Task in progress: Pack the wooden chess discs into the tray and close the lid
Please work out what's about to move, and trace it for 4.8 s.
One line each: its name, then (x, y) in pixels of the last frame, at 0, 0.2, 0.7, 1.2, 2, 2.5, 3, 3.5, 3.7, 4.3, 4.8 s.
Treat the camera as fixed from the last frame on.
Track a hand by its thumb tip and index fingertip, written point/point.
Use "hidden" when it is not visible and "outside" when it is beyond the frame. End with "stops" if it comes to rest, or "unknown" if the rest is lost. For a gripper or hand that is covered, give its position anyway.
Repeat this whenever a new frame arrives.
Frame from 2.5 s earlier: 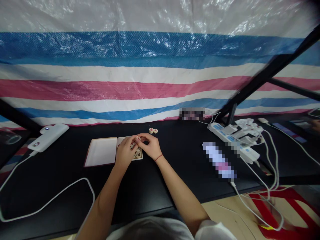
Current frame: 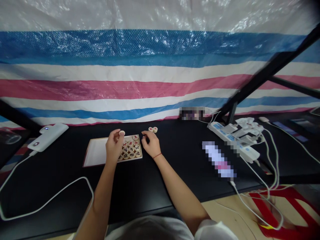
wooden chess disc: (122, 133) (120, 134) (119, 134) (117, 134) (126, 136) (137, 139) (161, 129) stops
wooden chess disc: hidden hidden hidden (131, 131) (159, 130) (158, 130) (158, 130) hidden hidden hidden hidden
left hand: (124, 133)/(121, 131) (121, 133)/(119, 130) (120, 134)/(118, 130) (119, 134)/(118, 130) (128, 138)/(127, 131) (137, 143)/(138, 138) (135, 141)/(135, 133) (127, 139)/(130, 134) (126, 138)/(127, 138) (136, 137)/(134, 139) (136, 137)/(135, 136)
right hand: (143, 137)/(139, 133) (136, 138)/(132, 134) (126, 140)/(125, 141) (134, 132)/(132, 131) (161, 132)/(160, 130) (136, 143)/(136, 139) (161, 130)/(162, 127) (159, 131)/(159, 127) (148, 134)/(147, 131) (139, 138)/(138, 139) (138, 140)/(137, 135)

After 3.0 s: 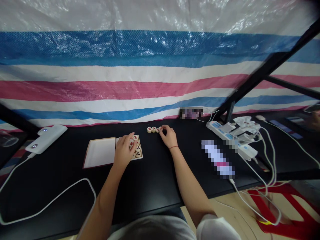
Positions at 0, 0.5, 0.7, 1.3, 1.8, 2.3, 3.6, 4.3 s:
wooden chess disc: hidden hidden hidden hidden (137, 137) (165, 130) (163, 130) hidden
wooden chess disc: hidden hidden hidden hidden hidden (128, 133) (171, 129) (162, 128)
left hand: (135, 141)/(135, 133) (128, 139)/(130, 135) (127, 139)/(127, 138) (136, 138)/(134, 139) (136, 137)/(135, 137) (129, 136)/(128, 132) (137, 141)/(137, 134) (136, 141)/(137, 135)
right hand: (161, 130)/(161, 127) (159, 131)/(158, 127) (148, 134)/(147, 132) (139, 138)/(138, 139) (138, 141)/(137, 135) (165, 132)/(165, 129) (169, 129)/(170, 127) (162, 131)/(163, 129)

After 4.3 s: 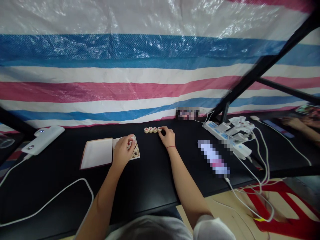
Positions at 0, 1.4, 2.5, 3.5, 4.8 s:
wooden chess disc: hidden hidden (116, 138) (142, 136) (147, 134)
left hand: (133, 141)/(134, 136) (118, 145)/(120, 146) (120, 139)/(117, 133) (133, 145)/(131, 136) (122, 144)/(122, 142)
right hand: (160, 131)/(160, 129) (136, 139)/(135, 144) (147, 137)/(147, 133) (140, 139)/(139, 136) (139, 139)/(138, 137)

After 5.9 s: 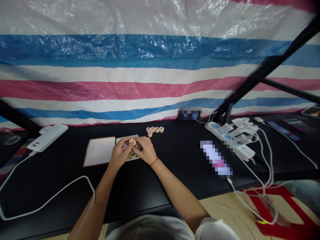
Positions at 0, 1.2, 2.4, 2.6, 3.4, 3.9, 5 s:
wooden chess disc: (133, 142) (154, 135) (155, 135) (155, 135) hidden hidden hidden
wooden chess disc: hidden (123, 138) (153, 135) (158, 134) (154, 133) stops
left hand: (132, 142)/(131, 139) (127, 140)/(124, 135) (135, 144)/(133, 138) (129, 142)/(128, 137) (125, 142)/(126, 140) (130, 143)/(129, 147) (128, 140)/(125, 135)
right hand: (133, 146)/(132, 140) (150, 136)/(149, 133) (151, 136)/(150, 132) (157, 136)/(157, 131) (154, 136)/(156, 133) (135, 143)/(136, 141) (159, 134)/(161, 130)

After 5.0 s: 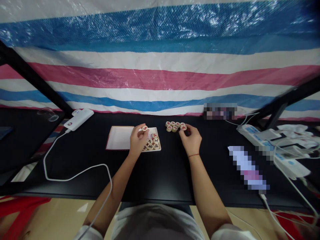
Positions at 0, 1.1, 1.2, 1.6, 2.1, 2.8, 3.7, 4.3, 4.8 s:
wooden chess disc: (145, 128) (181, 130) (184, 131) (180, 129) stops
wooden chess disc: hidden hidden hidden hidden hidden hidden hidden (158, 133) (189, 132)
wooden chess disc: hidden hidden hidden hidden hidden hidden hidden (155, 132) (149, 128)
left hand: (147, 131)/(145, 126) (159, 140)/(159, 131) (156, 139)/(158, 131) (154, 138)/(157, 132) (151, 136)/(153, 132) (151, 136)/(150, 138) (155, 136)/(155, 136) (157, 131)/(156, 130) (152, 131)/(149, 124)
right hand: (181, 129)/(183, 126) (178, 132)/(179, 130) (182, 132)/(184, 130) (179, 133)/(181, 130) (178, 131)/(178, 128) (156, 135)/(153, 134) (158, 134)/(154, 137) (158, 137)/(157, 132) (188, 132)/(190, 132)

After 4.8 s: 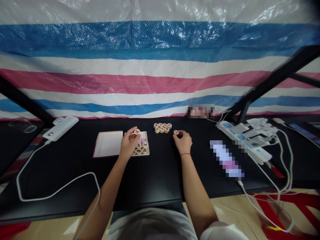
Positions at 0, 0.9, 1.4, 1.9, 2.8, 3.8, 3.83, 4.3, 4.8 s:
wooden chess disc: (137, 132) (161, 131) (171, 129) stops
wooden chess disc: hidden hidden hidden hidden hidden hidden hidden (129, 144) (133, 136)
left hand: (140, 134)/(137, 128) (149, 142)/(149, 134) (145, 140)/(145, 133) (144, 140)/(145, 133) (130, 138)/(133, 136) (132, 141)/(129, 145) (132, 142)/(130, 145) (133, 144)/(134, 146) (135, 134)/(135, 133)
right hand: (175, 133)/(177, 132) (161, 133)/(160, 129) (171, 130)/(170, 127) (171, 132)/(171, 129) (151, 136)/(148, 135) (150, 140)/(147, 139) (150, 140)/(148, 139) (152, 139)/(149, 139) (146, 140)/(144, 134)

